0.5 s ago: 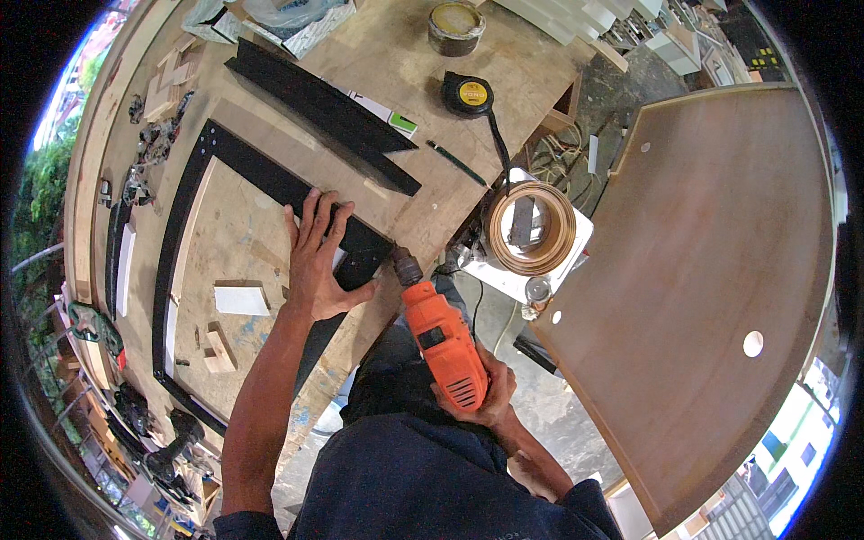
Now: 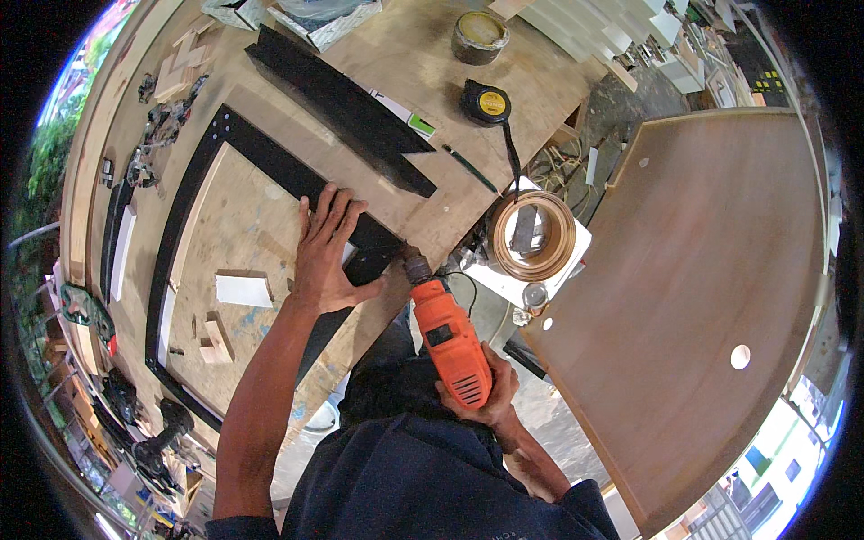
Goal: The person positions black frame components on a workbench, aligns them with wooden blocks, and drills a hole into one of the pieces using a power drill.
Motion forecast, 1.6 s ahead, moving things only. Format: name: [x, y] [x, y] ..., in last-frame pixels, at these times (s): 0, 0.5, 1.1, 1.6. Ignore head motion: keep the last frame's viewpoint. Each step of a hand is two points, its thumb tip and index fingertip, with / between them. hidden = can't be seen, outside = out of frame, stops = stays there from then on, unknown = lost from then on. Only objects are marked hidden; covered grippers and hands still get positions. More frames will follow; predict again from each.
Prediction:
orange power drill: [450, 339] [488, 340] [500, 350] [477, 358]
left hand: [375, 277]/[364, 200] [378, 280]/[365, 203] [392, 293]/[380, 205] [388, 289]/[378, 208]
right hand: [438, 388]/[486, 348] [475, 399]/[528, 346] [503, 430]/[554, 350] [483, 433]/[530, 352]

